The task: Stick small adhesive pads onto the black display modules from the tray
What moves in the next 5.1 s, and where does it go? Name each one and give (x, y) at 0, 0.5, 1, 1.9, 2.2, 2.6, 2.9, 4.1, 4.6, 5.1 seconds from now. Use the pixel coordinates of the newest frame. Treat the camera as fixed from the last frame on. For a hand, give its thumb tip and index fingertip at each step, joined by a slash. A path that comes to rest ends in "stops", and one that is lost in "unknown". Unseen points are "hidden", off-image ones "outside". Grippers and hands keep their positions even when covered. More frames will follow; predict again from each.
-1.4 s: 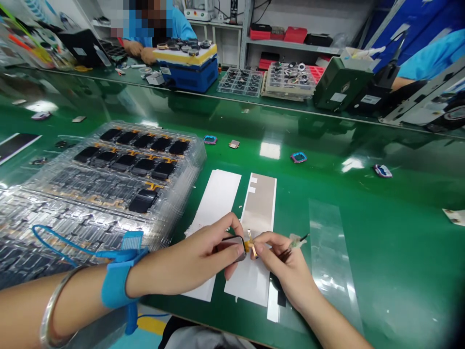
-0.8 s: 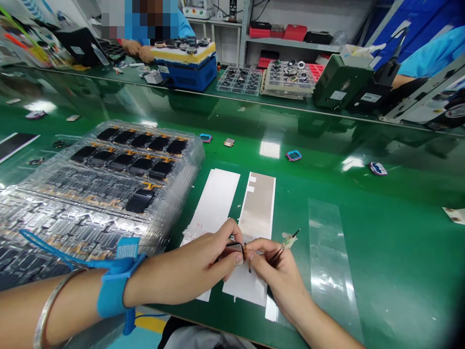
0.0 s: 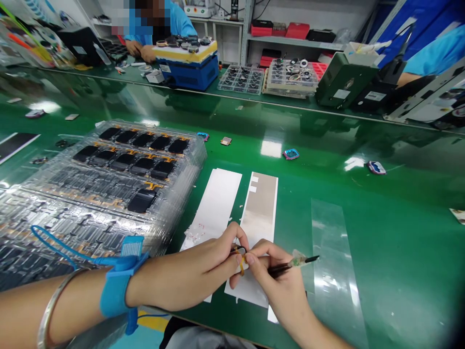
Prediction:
black tweezers with taped handle: (286, 266) (285, 274) (283, 273) (294, 231) (292, 231) (331, 228) (328, 242) (332, 259) (335, 260) (354, 319)
black display module with orange flex cable: (237, 251) (237, 253) (237, 252) hidden hidden (261, 247) (251, 231) (258, 236) (253, 235) (254, 294)
small gray adhesive pad: hidden hidden hidden (252, 234) (250, 235) (281, 228) (265, 227) (263, 234) (262, 237) hidden
left hand: (250, 251)/(244, 262) (251, 258)/(245, 263) (249, 260)/(244, 263) (245, 265)/(250, 267) (242, 266)/(252, 267) (258, 251)/(259, 263) (259, 224)/(259, 234) (258, 224)/(261, 240) (260, 228)/(256, 238) (248, 290)/(244, 304)
right hand: (247, 253)/(246, 267) (247, 257)/(250, 274) (247, 255)/(248, 272) (271, 228)/(269, 233) (270, 229)/(270, 232) (311, 226)/(319, 224) (298, 233)/(307, 233) (295, 245)/(308, 247) (304, 246)/(318, 249) (318, 309)/(317, 308)

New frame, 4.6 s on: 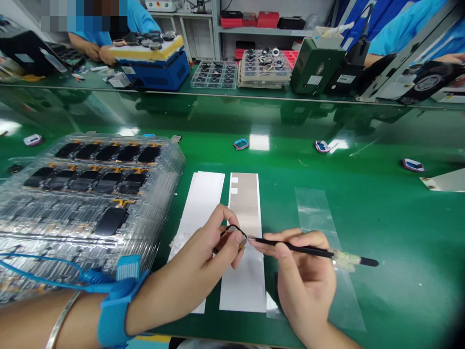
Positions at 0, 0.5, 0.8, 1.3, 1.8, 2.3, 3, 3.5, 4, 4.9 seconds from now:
black tweezers with taped handle: (314, 251) (342, 300) (342, 307) (353, 302) (356, 305) (337, 320) (325, 308) (326, 313) (320, 312) (336, 308)
black display module with orange flex cable: (235, 238) (246, 297) (245, 300) (249, 300) (250, 254) (248, 247) stops
small black adhesive pad: hidden (286, 295) (286, 295) (285, 302) (259, 263) (249, 258) hidden hidden hidden hidden
left hand: (241, 229)/(238, 240) (239, 293)/(235, 310) (241, 300)/(237, 308) (243, 303)/(239, 311) (252, 262)/(256, 267) (249, 254)/(272, 243) (250, 256)/(260, 217) (248, 255)/(259, 218) (246, 251)/(261, 219) (249, 252)/(265, 226)
right hand: (284, 241)/(296, 242) (309, 298)/(307, 297) (308, 301)/(308, 300) (324, 298)/(327, 297) (299, 277)/(318, 286) (281, 277)/(305, 294) (278, 268)/(296, 282) (277, 271)/(295, 284) (272, 273)/(293, 286) (291, 273)/(309, 282)

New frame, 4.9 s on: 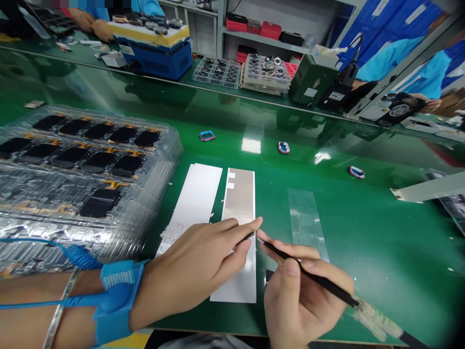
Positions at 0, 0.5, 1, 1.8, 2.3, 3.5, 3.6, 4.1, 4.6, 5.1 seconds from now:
black tweezers with taped handle: (331, 286) (288, 238) (288, 235) (287, 231) (253, 277) (263, 221) (266, 220) (264, 224) (266, 232) (263, 240)
black display module with orange flex cable: (248, 237) (244, 233) (262, 148) stops
black display module with orange flex cable: (100, 203) (100, 203) (100, 203) (209, 223) (220, 234) (220, 223) (221, 225) (224, 229) stops
left hand: (248, 240)/(263, 218) (248, 229)/(257, 194) (92, 174)/(73, 184) (208, 213)/(206, 230) (232, 237)/(228, 251) (230, 222)/(225, 229) (231, 226)/(227, 234) (231, 227)/(225, 234) (231, 231)/(223, 238) (232, 228)/(224, 241)
right hand: (288, 259)/(308, 264) (251, 233)/(258, 239) unknown

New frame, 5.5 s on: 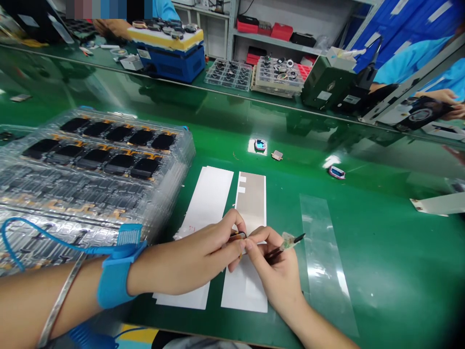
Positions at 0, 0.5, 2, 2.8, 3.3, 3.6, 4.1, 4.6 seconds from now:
black tweezers with taped handle: (280, 249) (279, 248) (293, 225) (274, 232) (297, 234) (296, 236) stops
black display module with orange flex cable: (238, 238) (238, 238) (228, 240) (233, 244) (238, 234) (242, 235) stops
white backing sheet of gray adhesive pads: (248, 234) (248, 234) (249, 236) (248, 249) stops
small gray adhesive pad: hidden hidden (247, 229) (237, 252) (248, 239) stops
left hand: (250, 236)/(242, 244) (249, 244)/(242, 243) (209, 254)/(240, 263) (236, 244)/(231, 253) (248, 229)/(244, 238) stops
right hand: (245, 240)/(247, 250) (245, 240)/(247, 251) (273, 223)/(276, 225) (255, 237)/(256, 241) (278, 233)/(282, 234) stops

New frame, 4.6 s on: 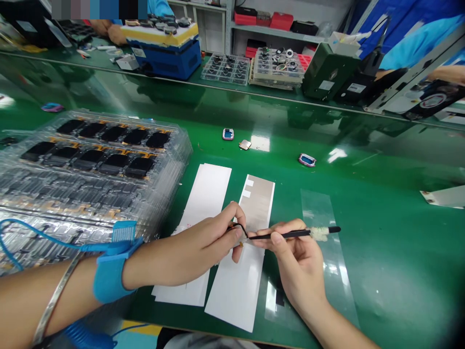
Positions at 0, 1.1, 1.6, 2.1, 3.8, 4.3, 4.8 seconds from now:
black tweezers with taped handle: (295, 234) (305, 225) (309, 222) (310, 219) (341, 286) (341, 288) (335, 299)
black display module with orange flex cable: (238, 233) (233, 236) (233, 233) (234, 231) (233, 234) (233, 241) hidden
left hand: (246, 226)/(242, 237) (247, 238)/(238, 243) unknown
right hand: (272, 232)/(276, 233) (286, 223)/(290, 224) (298, 219)/(288, 217) (290, 215)/(292, 215) (310, 282)/(314, 282) (310, 285)/(310, 283) (306, 295)/(307, 295)

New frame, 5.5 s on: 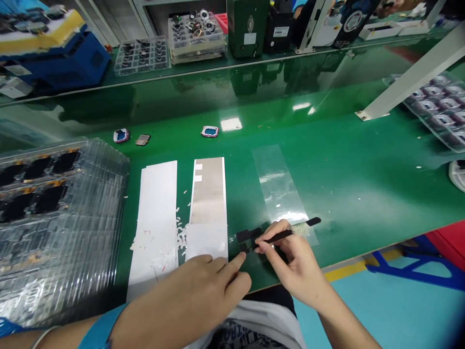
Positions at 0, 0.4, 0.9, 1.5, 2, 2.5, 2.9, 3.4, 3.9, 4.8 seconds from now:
black tweezers with taped handle: (286, 234) (315, 227) (310, 236) (285, 225) (290, 237) (275, 252) (273, 252) (269, 252) (268, 252) (252, 265)
black display module with orange flex cable: hidden (232, 270) (209, 222) (201, 221) (203, 219) (205, 215) (205, 215) (206, 215) (207, 216) (204, 223)
small clear film with black pads: (247, 246) (237, 250) (237, 250) (237, 250) (237, 250) (237, 250) (237, 250) (237, 250) (237, 250) hidden
small black adhesive pad: (248, 248) (262, 241) (214, 226) (205, 215) (206, 217) hidden hidden hidden hidden hidden
left hand: (210, 285)/(234, 289) (235, 268)/(240, 275) (219, 223)/(232, 223) (213, 220)/(211, 241) (213, 220)/(223, 229) (206, 224)/(220, 186) (203, 224)/(219, 187) (204, 223)/(219, 186) (205, 226)/(218, 188) (216, 224)/(219, 244)
right hand: (262, 243)/(262, 246) (288, 231)/(295, 230) (259, 226)/(270, 228) (251, 217)/(261, 216) (251, 224)/(261, 225) (232, 232)/(238, 235) (231, 233)/(237, 237) (229, 232)/(238, 237) (230, 232)/(234, 237) (223, 222)/(217, 224)

